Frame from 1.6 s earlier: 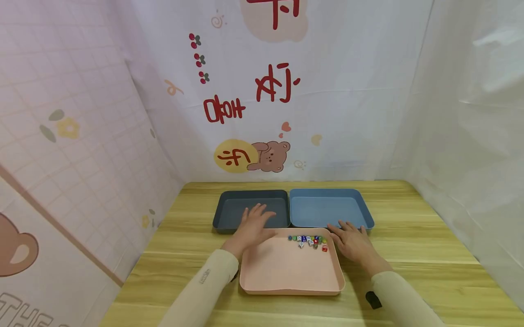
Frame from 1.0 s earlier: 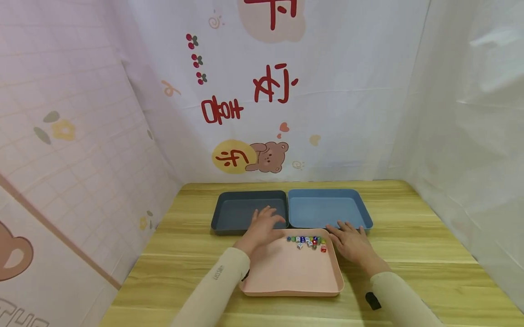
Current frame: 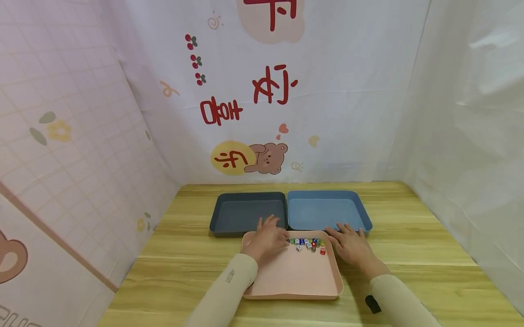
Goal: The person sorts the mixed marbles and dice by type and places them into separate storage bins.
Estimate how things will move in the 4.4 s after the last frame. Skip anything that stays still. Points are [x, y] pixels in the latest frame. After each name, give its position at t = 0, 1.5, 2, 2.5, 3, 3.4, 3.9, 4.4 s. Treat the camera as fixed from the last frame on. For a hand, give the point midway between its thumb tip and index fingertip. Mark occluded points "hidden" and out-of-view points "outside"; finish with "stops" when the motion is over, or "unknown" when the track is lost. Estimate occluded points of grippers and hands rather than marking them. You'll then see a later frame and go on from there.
dark teal marble: [287, 241] [288, 240] [284, 231] [273, 220] [265, 214] [255, 209] [251, 207] [250, 211]
left hand: [289, 243] [289, 243] [285, 232] [274, 223] [265, 217] [256, 212] [252, 209] [249, 212]

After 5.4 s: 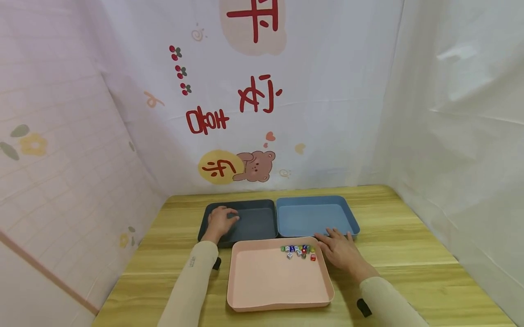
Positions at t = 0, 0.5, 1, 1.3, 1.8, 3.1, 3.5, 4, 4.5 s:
left hand: [237, 217] [239, 211] [245, 207] [250, 206] [260, 208] [284, 235] [285, 243] [284, 249] [284, 253]

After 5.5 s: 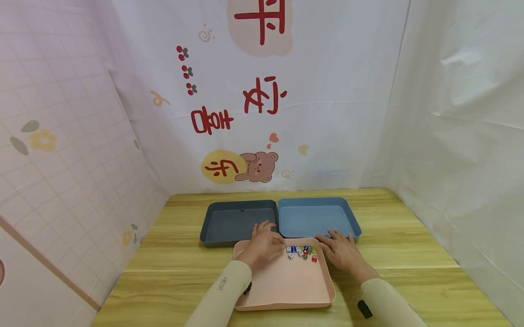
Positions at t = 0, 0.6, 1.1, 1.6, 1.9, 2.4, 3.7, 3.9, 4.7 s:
green marble: [284, 245] [279, 236] [273, 228] [268, 221] [264, 219] [255, 214] [250, 217] [249, 217] [272, 212]
left hand: [285, 248] [280, 239] [275, 231] [268, 224] [265, 222] [255, 216] unknown

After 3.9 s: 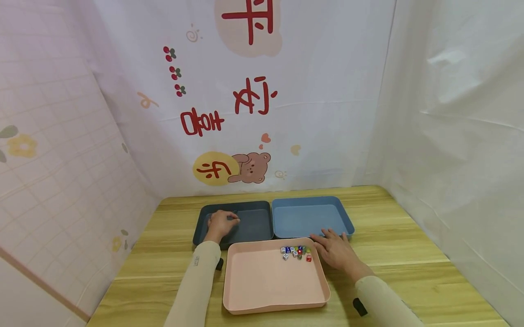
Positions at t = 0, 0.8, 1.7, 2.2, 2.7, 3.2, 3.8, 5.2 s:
green marble: [239, 220] [261, 212] stops
left hand: [238, 221] [239, 218] [250, 210] [257, 212] [262, 215] [266, 219] [273, 226] [281, 235]

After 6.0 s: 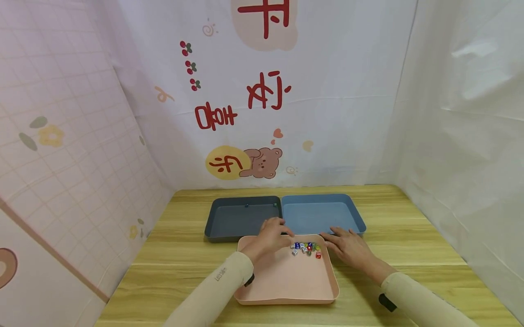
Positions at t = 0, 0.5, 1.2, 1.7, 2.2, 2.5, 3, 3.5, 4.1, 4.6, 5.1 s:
white die: [295, 253] [295, 253] [295, 253] [295, 253] [296, 249] [297, 245] [295, 235] [295, 222] [296, 211] [297, 214] [295, 223]
left hand: [295, 241] [295, 250] [296, 255] [296, 256] [297, 254] [297, 249] [296, 239] [297, 226] [297, 214] stops

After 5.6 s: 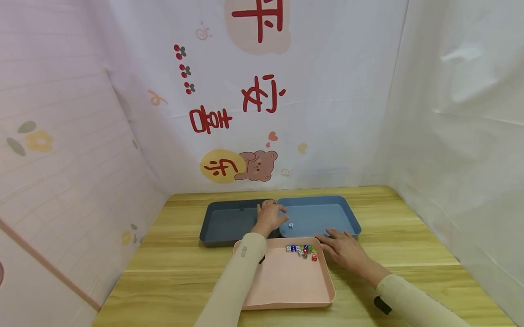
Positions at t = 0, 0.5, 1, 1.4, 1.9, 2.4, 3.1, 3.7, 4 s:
left hand: [289, 216] [289, 219] [291, 226] [291, 237] [289, 247] stops

